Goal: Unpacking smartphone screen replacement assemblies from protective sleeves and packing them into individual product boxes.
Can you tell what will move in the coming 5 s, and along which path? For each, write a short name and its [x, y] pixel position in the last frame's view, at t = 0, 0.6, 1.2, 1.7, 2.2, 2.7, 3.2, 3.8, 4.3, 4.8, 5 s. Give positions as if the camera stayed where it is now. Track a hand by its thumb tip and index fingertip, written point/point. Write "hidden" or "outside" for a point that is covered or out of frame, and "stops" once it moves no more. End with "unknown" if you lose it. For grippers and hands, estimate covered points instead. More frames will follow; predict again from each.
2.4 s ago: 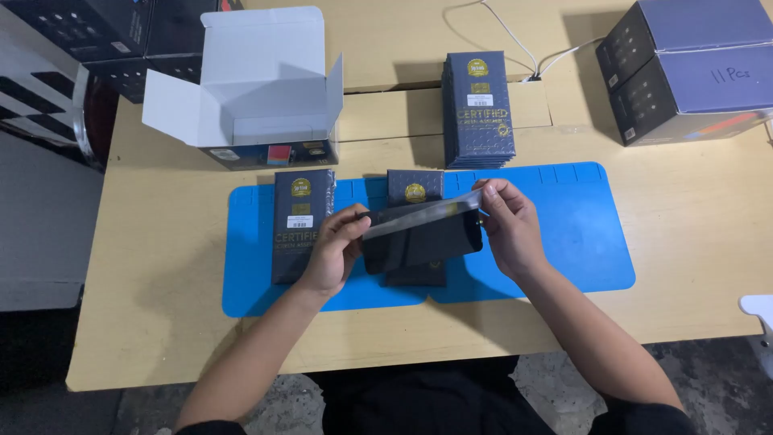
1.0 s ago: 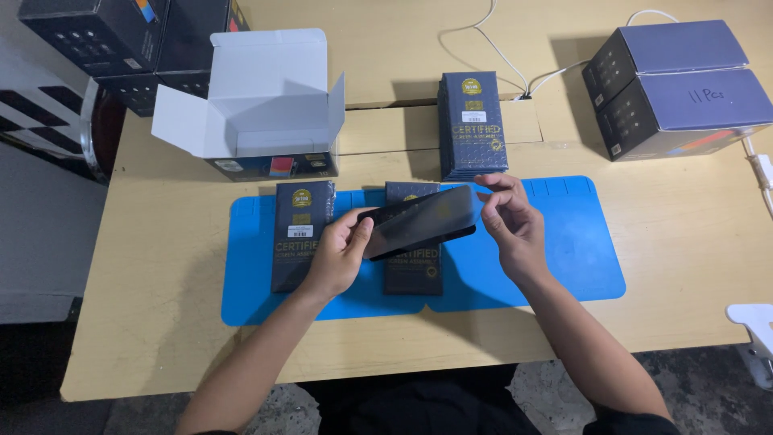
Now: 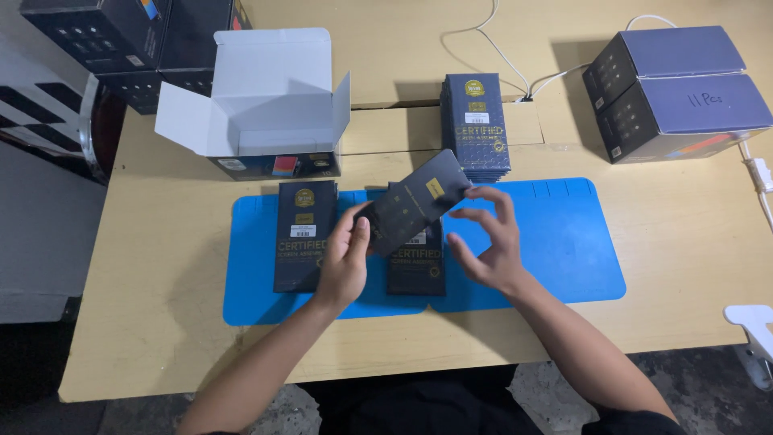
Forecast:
phone screen assembly with orange flex cable: [414, 204] [419, 209] [412, 216] [439, 259] [443, 250] [403, 207] [421, 227] [418, 230] [415, 231] [398, 220] [398, 218]
left hand: [362, 218]/[377, 199] [377, 226]/[390, 204] [356, 219]/[372, 207] [402, 243]/[421, 246] [430, 274]/[446, 257] [414, 262]/[405, 215] [431, 274]/[426, 235] [422, 276]/[419, 236] [417, 256]/[413, 234] [392, 238]/[397, 219] [388, 240]/[397, 225]
right hand: [448, 232]/[451, 214] [426, 248]/[416, 222] [469, 204]/[487, 170] [479, 238]/[480, 243] [469, 211]/[457, 214] [436, 245]/[436, 205] [433, 239]/[439, 238] [427, 245]/[432, 247] [419, 262]/[429, 261] [429, 264]/[415, 247] [414, 289]/[400, 250]

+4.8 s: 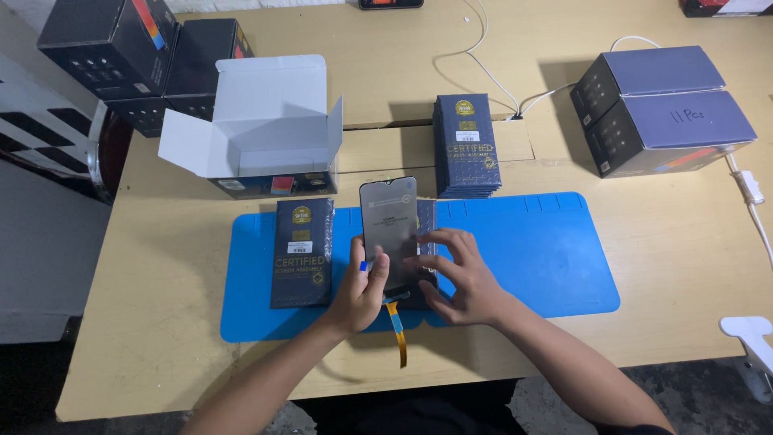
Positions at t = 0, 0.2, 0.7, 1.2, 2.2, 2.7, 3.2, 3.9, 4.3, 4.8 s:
phone screen assembly with orange flex cable: [390, 238] [390, 236] [404, 243] [407, 246] [413, 250] [408, 256] [409, 260] [460, 268] [460, 262] [468, 254]
navy padded sleeve with gold print: [425, 242] [425, 242] [425, 242] [425, 242] [425, 242] [425, 242] [425, 242] [425, 242] [425, 242] [410, 254]
left hand: [383, 256]/[389, 237] [380, 258]/[389, 243] [402, 267]/[415, 247] [401, 264]/[412, 268] [397, 269]/[408, 257] [410, 274]/[401, 270] [417, 279]/[404, 254] [399, 259]/[394, 245] [398, 268]/[389, 242] [419, 283]/[389, 238]
right hand: [420, 281]/[407, 265] [407, 306]/[392, 268] [404, 292]/[406, 250] [410, 291]/[410, 257] [405, 293]/[401, 244] [400, 300]/[396, 254] [421, 280]/[433, 216] [470, 238]/[470, 201] [467, 239]/[464, 202] [478, 230]/[472, 198]

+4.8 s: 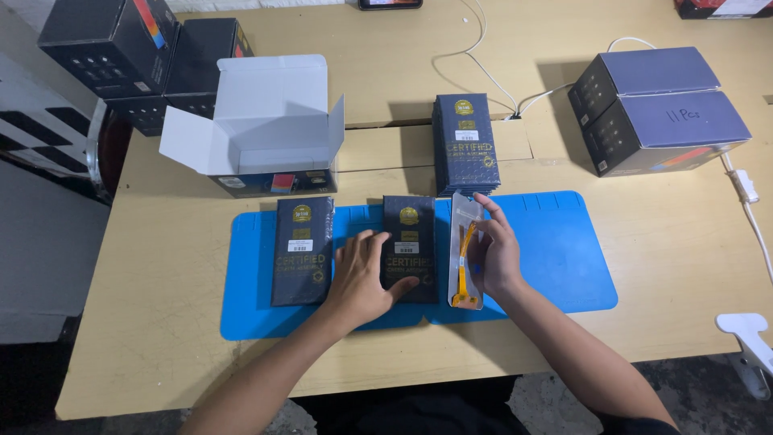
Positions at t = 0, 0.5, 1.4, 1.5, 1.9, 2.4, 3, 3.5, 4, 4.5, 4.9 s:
phone screen assembly with orange flex cable: [466, 251] [462, 250] [462, 267] [463, 276] [449, 302] [443, 306] [440, 320] [439, 335] [439, 296] [440, 242] [403, 273]
navy padded sleeve with gold print: [409, 249] [412, 243] [409, 246] [411, 256] [413, 297] [401, 287] [393, 302] [391, 315] [385, 334] [386, 349] [389, 347]
left hand: [418, 281]/[388, 236] [407, 281]/[399, 240] [380, 275]/[388, 225] [378, 277]/[391, 226] [406, 268]/[428, 256] [391, 254]/[402, 236] [383, 263]/[406, 232] [350, 252]/[412, 248] [358, 235]/[417, 254] [364, 254]/[427, 285] [353, 266]/[400, 252]
right hand: [476, 227]/[471, 196] [470, 230]/[468, 197] [471, 235]/[466, 200] [470, 239]/[466, 204] [448, 275]/[437, 239] [439, 275]/[422, 246] [427, 292]/[401, 266] [424, 306]/[398, 290] [448, 259]/[449, 226] [472, 229]/[489, 205] [422, 270]/[417, 244]

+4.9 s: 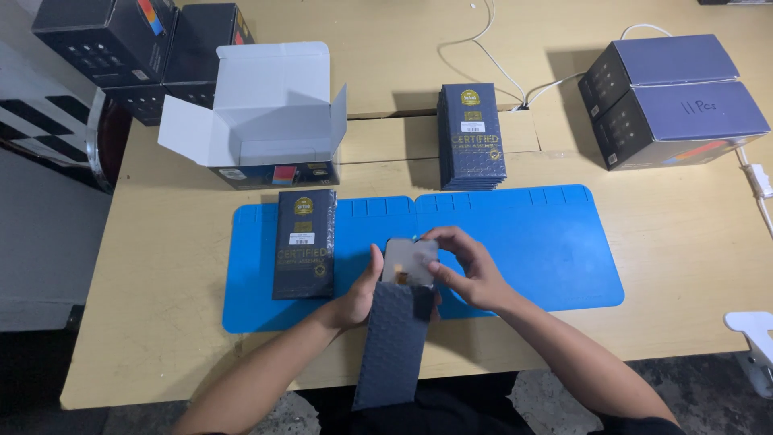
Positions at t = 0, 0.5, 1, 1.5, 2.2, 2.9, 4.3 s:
navy padded sleeve with gold print: [394, 343] [400, 316] [410, 296] [409, 297] [399, 283] [404, 287] [325, 209]
left hand: [357, 260]/[404, 246] [368, 234]/[376, 217] [404, 260]/[405, 228] [404, 254]/[397, 237] [378, 229]/[384, 223] [389, 240]/[397, 215] [314, 212]/[314, 192]
right hand: [427, 265]/[422, 238] [411, 281]/[414, 220] [427, 254]/[428, 235] [439, 245]/[423, 234] [433, 250]/[423, 233] [435, 247]/[425, 224] [442, 250]/[441, 200]

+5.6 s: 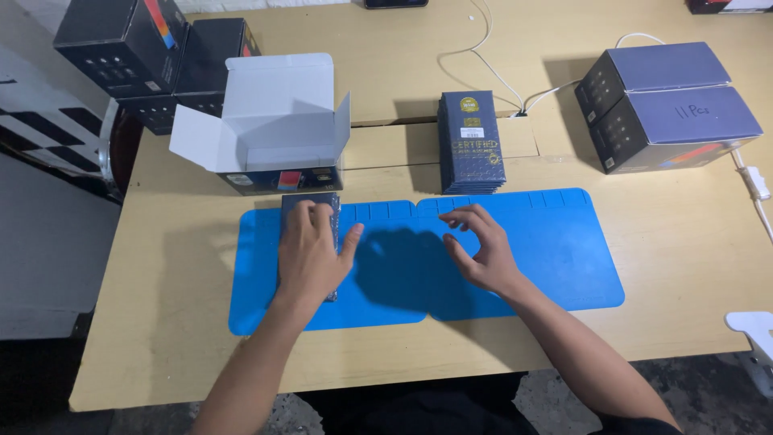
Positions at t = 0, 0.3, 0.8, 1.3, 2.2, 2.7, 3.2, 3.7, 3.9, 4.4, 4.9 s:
navy padded sleeve with gold print: [473, 135] [473, 135] [484, 137] [416, 177] [416, 286] [417, 285] [422, 282] [419, 274] [422, 272] [409, 268] [413, 272]
left hand: [361, 225]/[329, 216] [413, 273]/[398, 260] [411, 274]/[397, 263] [402, 263]/[359, 201] [435, 332]/[422, 235] [436, 312]/[425, 238] [433, 311]/[425, 239] [436, 296]/[414, 233] [430, 298]/[413, 235] [432, 300]/[396, 223] [431, 297]/[409, 230]
right hand: [446, 232]/[438, 217] [496, 185]/[507, 160] [508, 175]/[511, 157] [471, 221]/[467, 203] [455, 251]/[419, 244] [442, 233]/[419, 254] [435, 244]/[429, 259] [449, 229]/[441, 241] [459, 218]/[452, 227] [439, 254]/[428, 269] [454, 248]/[434, 260]

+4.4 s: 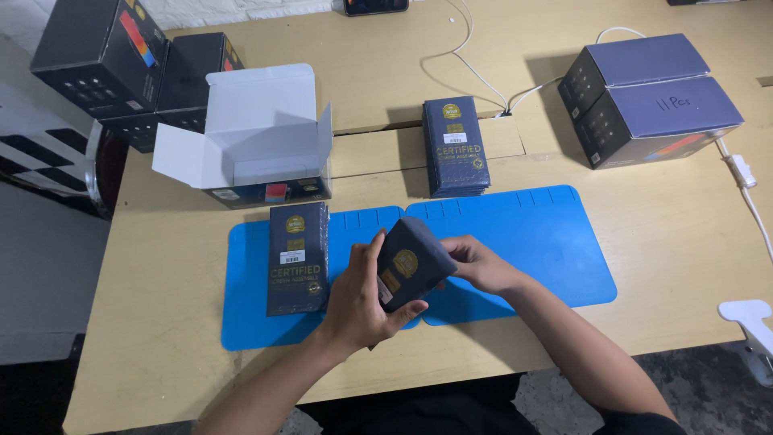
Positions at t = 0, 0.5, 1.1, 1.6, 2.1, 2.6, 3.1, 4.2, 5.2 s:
navy padded sleeve with gold print: [399, 277] [403, 280] [415, 288] [407, 275] [395, 263] [393, 270] [395, 290] [388, 249] [380, 243]
phone screen assembly with orange flex cable: hidden hidden hidden [479, 246] [465, 194] [516, 169] [494, 181] [484, 190] [427, 263]
left hand: [424, 308]/[385, 232] [424, 305]/[398, 238] [427, 313]/[410, 249] [425, 301]/[398, 241] [414, 286]/[377, 235] [383, 283]/[371, 236] [386, 285]/[374, 260] [383, 261]/[369, 234] [403, 279]/[416, 263]
right hand: [430, 260]/[420, 276] [442, 255]/[424, 268] [434, 276]/[457, 290] [443, 240]/[440, 249] [506, 176]/[490, 186] [577, 166]/[552, 174] [553, 172]/[536, 187] [543, 174]/[526, 190] [470, 213]/[446, 223]

